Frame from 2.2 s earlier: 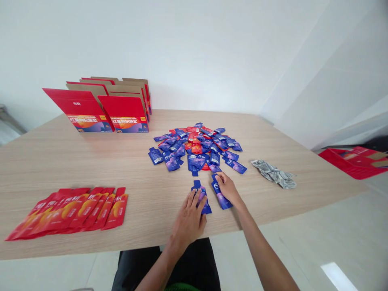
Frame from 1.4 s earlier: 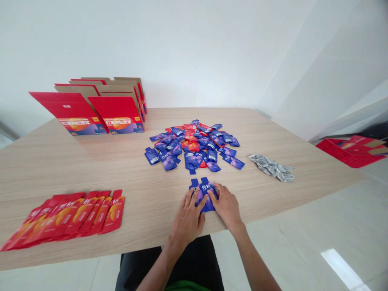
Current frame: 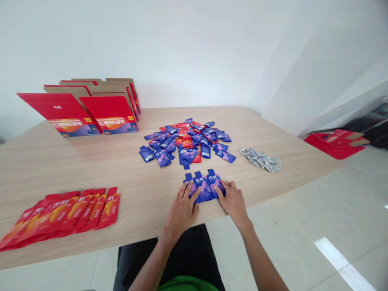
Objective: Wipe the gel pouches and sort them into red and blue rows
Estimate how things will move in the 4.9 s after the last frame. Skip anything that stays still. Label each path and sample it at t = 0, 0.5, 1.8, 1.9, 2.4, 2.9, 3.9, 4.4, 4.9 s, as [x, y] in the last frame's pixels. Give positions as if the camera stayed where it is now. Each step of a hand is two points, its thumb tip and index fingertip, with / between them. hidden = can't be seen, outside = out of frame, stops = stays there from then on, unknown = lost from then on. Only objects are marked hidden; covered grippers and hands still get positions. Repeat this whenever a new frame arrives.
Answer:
blue gel pouch: [226, 156] [226, 156] [223, 181] stops
blue gel pouch: [221, 146] [221, 146] [221, 146] [221, 146] [221, 146] [221, 148] [233, 177] [237, 176] [230, 180]
left hand: [195, 204]/[201, 189] [196, 204]/[201, 188] [215, 198]/[219, 188] stops
right hand: [216, 187]/[219, 181] [215, 185]/[216, 179] [226, 185]/[223, 181] [226, 185]/[222, 182] [229, 176]/[226, 173] [218, 153]/[218, 146] [233, 176]/[234, 172] [237, 178]/[234, 173] [233, 182]/[228, 176]

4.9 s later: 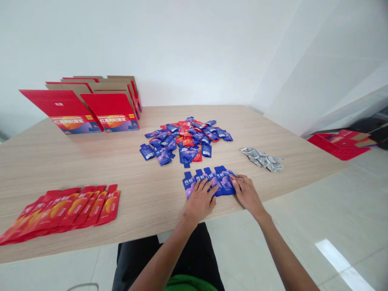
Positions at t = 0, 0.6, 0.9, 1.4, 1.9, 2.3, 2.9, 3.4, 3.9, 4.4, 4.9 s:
blue gel pouch: [190, 153] [190, 153] [190, 153] [190, 153] [190, 153] [192, 156] [225, 164] [258, 172] [245, 176] [239, 177] [239, 177]
right hand: [234, 181]/[229, 175] [230, 179]/[229, 172] [231, 179]/[230, 172] [235, 169]/[235, 164] [188, 151]/[198, 151] [188, 157]/[196, 148] unknown

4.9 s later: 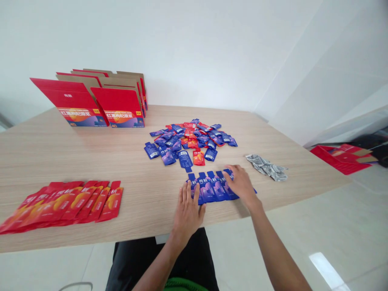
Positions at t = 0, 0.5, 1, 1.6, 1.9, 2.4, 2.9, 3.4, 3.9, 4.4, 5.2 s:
blue gel pouch: [185, 160] [185, 162] [200, 161] [202, 187] [201, 189] [201, 183] [201, 183] [201, 183] [201, 183] [201, 183] hidden
blue gel pouch: [210, 154] [210, 154] [210, 154] [210, 154] [210, 154] [209, 155] [211, 155] [216, 153] [219, 184] [214, 186] [214, 183]
left hand: [202, 203]/[198, 185] [203, 203]/[193, 185] [203, 203]/[193, 185] [202, 203]/[196, 184] [203, 203]/[196, 188] [204, 204]/[205, 188] [203, 203]/[205, 192] stops
right hand: [222, 172]/[222, 168] [180, 156]/[184, 150] [201, 155]/[200, 149] [208, 198]/[204, 197] [212, 200]/[207, 203] [208, 158]/[207, 154] [210, 159]/[207, 155] [220, 158]/[216, 155] [227, 186]/[225, 185] [223, 197]/[222, 193] [166, 155]/[173, 157]

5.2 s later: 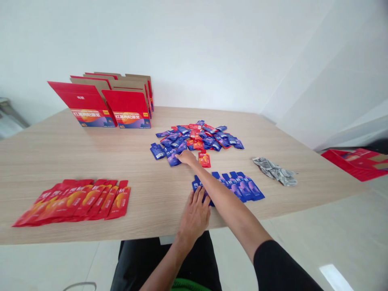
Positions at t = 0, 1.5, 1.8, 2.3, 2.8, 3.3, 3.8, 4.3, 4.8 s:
blue gel pouch: [174, 158] [234, 188] [230, 187] stops
blue gel pouch: [158, 151] [158, 151] [158, 151] [155, 150] [159, 146] [226, 158] [243, 184] stops
left hand: [208, 206]/[210, 194] [217, 208]/[222, 195] [216, 208]/[222, 195] [219, 211]/[222, 195] [222, 213]/[224, 194] [217, 208]/[221, 195] stops
right hand: [172, 156]/[179, 158] [240, 186]/[241, 189] [236, 173]/[236, 180] [153, 152]/[159, 148] [157, 151]/[157, 152] [229, 155]/[225, 156] [246, 182]/[243, 183] [247, 183]/[243, 177] [246, 184]/[242, 179]

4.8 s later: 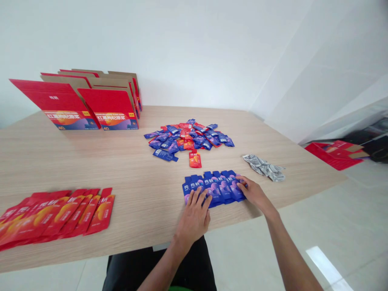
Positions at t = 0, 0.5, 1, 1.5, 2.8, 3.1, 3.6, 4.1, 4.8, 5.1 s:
blue gel pouch: [173, 147] [173, 147] [173, 147] [191, 153] [233, 183] [233, 183] hidden hidden hidden hidden
blue gel pouch: [164, 155] [164, 155] [164, 155] [164, 155] [164, 155] [168, 156] [183, 151] [231, 174] [220, 184] [221, 185]
left hand: [208, 211]/[213, 197] [208, 211]/[213, 196] [210, 212]/[207, 192] [206, 211]/[206, 191] [204, 211]/[204, 190] [205, 211]/[204, 192] [204, 209]/[204, 188] [205, 209]/[208, 190] stops
right hand: [237, 182]/[234, 178] [235, 173]/[233, 169] [174, 144]/[176, 149] [196, 152]/[196, 156] [168, 162]/[169, 152] [167, 158]/[168, 155] [186, 147]/[189, 146] [223, 163]/[223, 162] [218, 174]/[219, 170] [210, 156]/[208, 161]

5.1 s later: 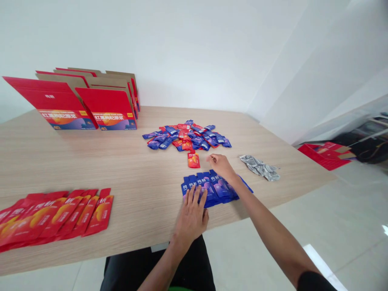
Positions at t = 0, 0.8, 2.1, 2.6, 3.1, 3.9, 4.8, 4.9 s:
blue gel pouch: [154, 144] [154, 145] [232, 184] hidden hidden hidden hidden hidden
blue gel pouch: [166, 143] [166, 143] [166, 143] [166, 143] [166, 147] [171, 159] [210, 183] [210, 184]
right hand: [208, 156]/[207, 162] [156, 148]/[155, 146] [238, 192]/[229, 181] [198, 156]/[192, 155] [165, 150]/[165, 149] [181, 161]/[177, 157] [222, 192]/[210, 182] [223, 195]/[210, 185]

